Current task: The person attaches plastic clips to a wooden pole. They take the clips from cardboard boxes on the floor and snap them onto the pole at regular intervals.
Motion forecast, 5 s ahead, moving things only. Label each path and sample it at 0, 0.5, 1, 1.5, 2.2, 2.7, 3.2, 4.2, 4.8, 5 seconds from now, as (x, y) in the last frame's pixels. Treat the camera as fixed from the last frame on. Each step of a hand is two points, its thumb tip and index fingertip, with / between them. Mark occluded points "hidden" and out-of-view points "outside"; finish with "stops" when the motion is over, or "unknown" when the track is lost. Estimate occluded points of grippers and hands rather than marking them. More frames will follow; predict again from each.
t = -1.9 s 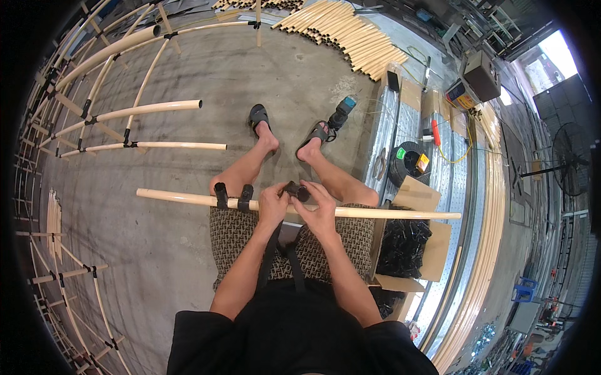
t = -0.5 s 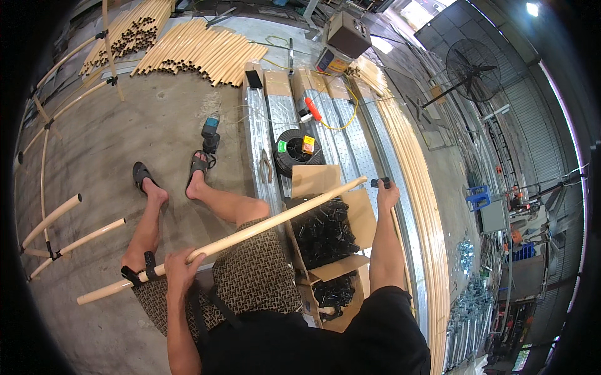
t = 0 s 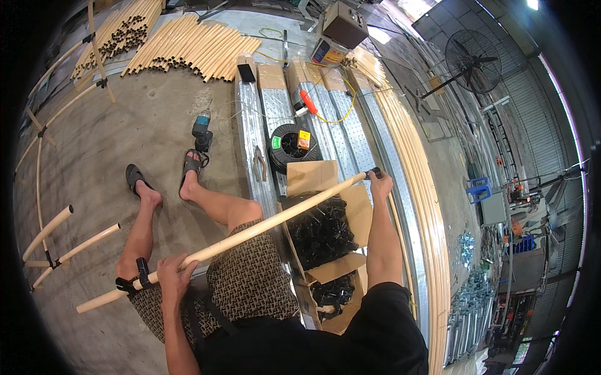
black plastic clip: (374, 173) (372, 170) (369, 171) (369, 175) (369, 178) (368, 178) (368, 176) (368, 176) (366, 177) (353, 174)
right hand: (371, 171)/(376, 172) (369, 170)/(371, 169) (368, 172)/(370, 169) (369, 176)/(371, 174) (360, 178)/(365, 177) (362, 180)/(365, 177) (358, 176)/(363, 176) (360, 178)/(367, 177) (357, 179)/(362, 178) (344, 176)/(350, 174)

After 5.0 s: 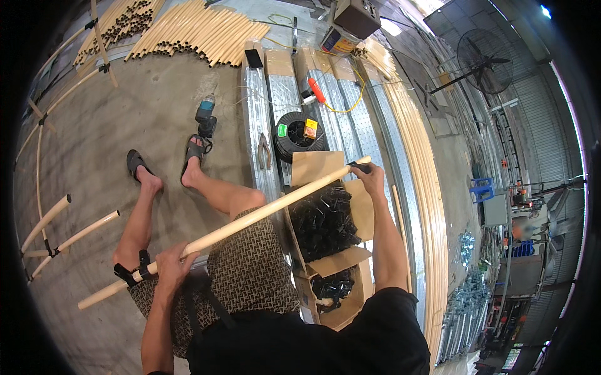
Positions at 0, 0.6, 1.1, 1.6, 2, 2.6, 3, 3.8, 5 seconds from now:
long light wooden pole: (229, 230) (206, 236) (189, 248) (194, 246) (194, 248) (195, 247) (197, 249) (201, 246) (194, 249)
black plastic clip: (361, 167) (289, 196) (236, 230) (233, 234) (231, 238) (229, 241) (229, 243) (230, 242) (224, 238)
left hand: (197, 253)/(188, 244) (204, 247)/(191, 237) (207, 249)/(196, 238) (218, 244)/(214, 234) (217, 244)/(214, 236) (218, 244)/(215, 234) stops
right hand: (352, 169)/(358, 167) (284, 202)/(294, 193) (232, 236)/(240, 225) (229, 242)/(236, 231) (228, 245)/(234, 235) (225, 248)/(231, 236) (226, 251)/(232, 238) (224, 250)/(236, 247) (220, 240)/(228, 233)

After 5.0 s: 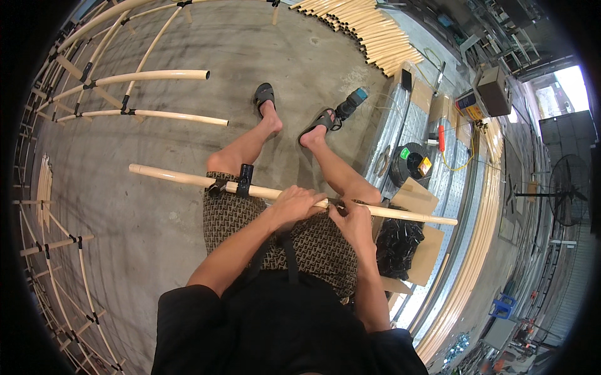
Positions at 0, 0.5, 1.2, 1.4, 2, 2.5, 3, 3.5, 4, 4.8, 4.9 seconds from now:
long light wooden pole: (295, 198) (297, 197) (297, 196) (302, 196) (312, 194) (330, 198) stops
black plastic clip: (336, 205) (337, 210) (335, 205) (333, 198) (330, 187) (326, 189) (324, 190) stops
left hand: (321, 210)/(323, 196) (320, 209)/(325, 195) (330, 211)/(337, 191) (335, 210)/(338, 190) (341, 195)/(338, 185) (337, 198)/(335, 187) (333, 197)/(333, 188) (333, 197)/(332, 187) (334, 196)/(332, 187) stops
right hand: (333, 205)/(341, 204) (332, 217)/(341, 199) (333, 213)/(341, 195) (339, 208)/(348, 196) (331, 204)/(336, 201) (330, 201)/(321, 202) (326, 200)/(317, 199) (323, 201)/(319, 201) (326, 200)/(323, 200) (326, 198)/(325, 201) (324, 197)/(319, 199)

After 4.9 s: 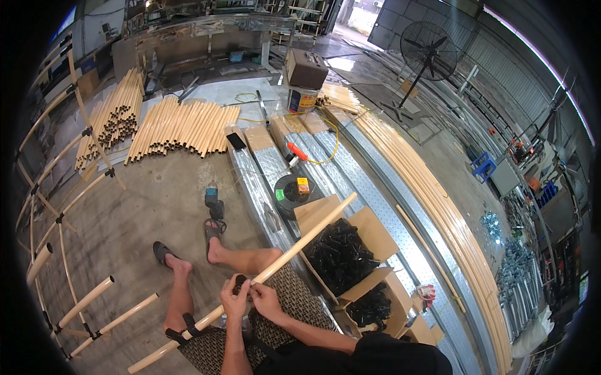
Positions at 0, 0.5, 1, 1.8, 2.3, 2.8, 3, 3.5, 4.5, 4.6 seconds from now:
long light wooden pole: (247, 286) (248, 285) (250, 287) (244, 317) (244, 321) (246, 316) (261, 313) (261, 309) (254, 309) (255, 308)
black plastic clip: (239, 283) (235, 287) (238, 289) (224, 326) (227, 326) (232, 317) (234, 313) (240, 304) (236, 300) (236, 300)
left hand: (247, 282)/(242, 278) (242, 288)/(237, 280) (255, 294)/(244, 287) (236, 328)/(225, 311) (242, 334)/(233, 316) (255, 309)/(248, 308) (254, 302)/(251, 307) (248, 297)/(243, 304) (245, 295)/(241, 295) (246, 295)/(242, 295)
right hand: (249, 289)/(249, 292) (248, 291)/(244, 296) (386, 293)/(384, 298) (369, 296)/(372, 291) (373, 296)/(374, 294) (384, 293)/(383, 298) (387, 289)/(386, 295) (386, 295)/(386, 299) (352, 282)/(351, 278) (353, 280)/(350, 277)

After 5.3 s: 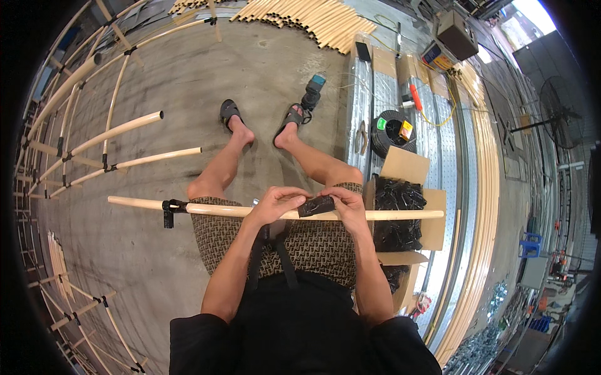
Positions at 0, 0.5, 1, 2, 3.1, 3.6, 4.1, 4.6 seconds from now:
black plastic clip: (317, 205) (312, 194) (310, 186) (309, 187) (303, 189) (311, 185) (303, 187) (289, 179)
left hand: (304, 201)/(309, 196) (306, 204)/(307, 188) (301, 192)/(303, 184) (304, 197)/(304, 185) (304, 192)/(297, 186) (300, 183)/(298, 179) (291, 186)/(295, 182) (277, 177)/(282, 172)
right hand: (330, 198)/(322, 193) (325, 185)/(317, 180) (315, 187)/(310, 191) (319, 181)/(310, 189) (314, 185)/(309, 192) (319, 185)/(313, 186) (303, 197)/(304, 181) (282, 184)/(289, 170)

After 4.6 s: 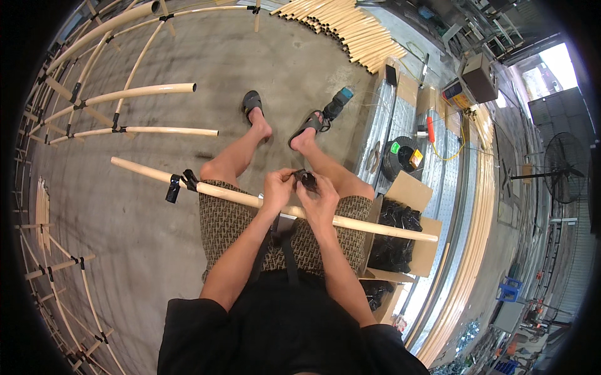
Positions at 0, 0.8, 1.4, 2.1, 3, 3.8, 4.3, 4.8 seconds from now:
long light wooden pole: (275, 206) (275, 206) (275, 206) (301, 217) (301, 215) (299, 216) stops
black plastic clip: (306, 180) (307, 179) (307, 182) (450, 246) (441, 241) (441, 242) (439, 244) (434, 244)
left hand: (293, 175)/(299, 172) (295, 178)/(301, 174) (296, 180)/(303, 180) (291, 212)/(284, 205) (284, 209)/(276, 204) (285, 207)/(271, 205) (287, 204)/(267, 208) (285, 198)/(267, 206)
right hand: (301, 183)/(310, 172) (300, 184)/(314, 172) (304, 186)/(317, 176) (448, 243)/(451, 245) (437, 239)/(441, 239) (437, 240)/(439, 241) (436, 244)/(438, 244) (430, 243)/(433, 243)

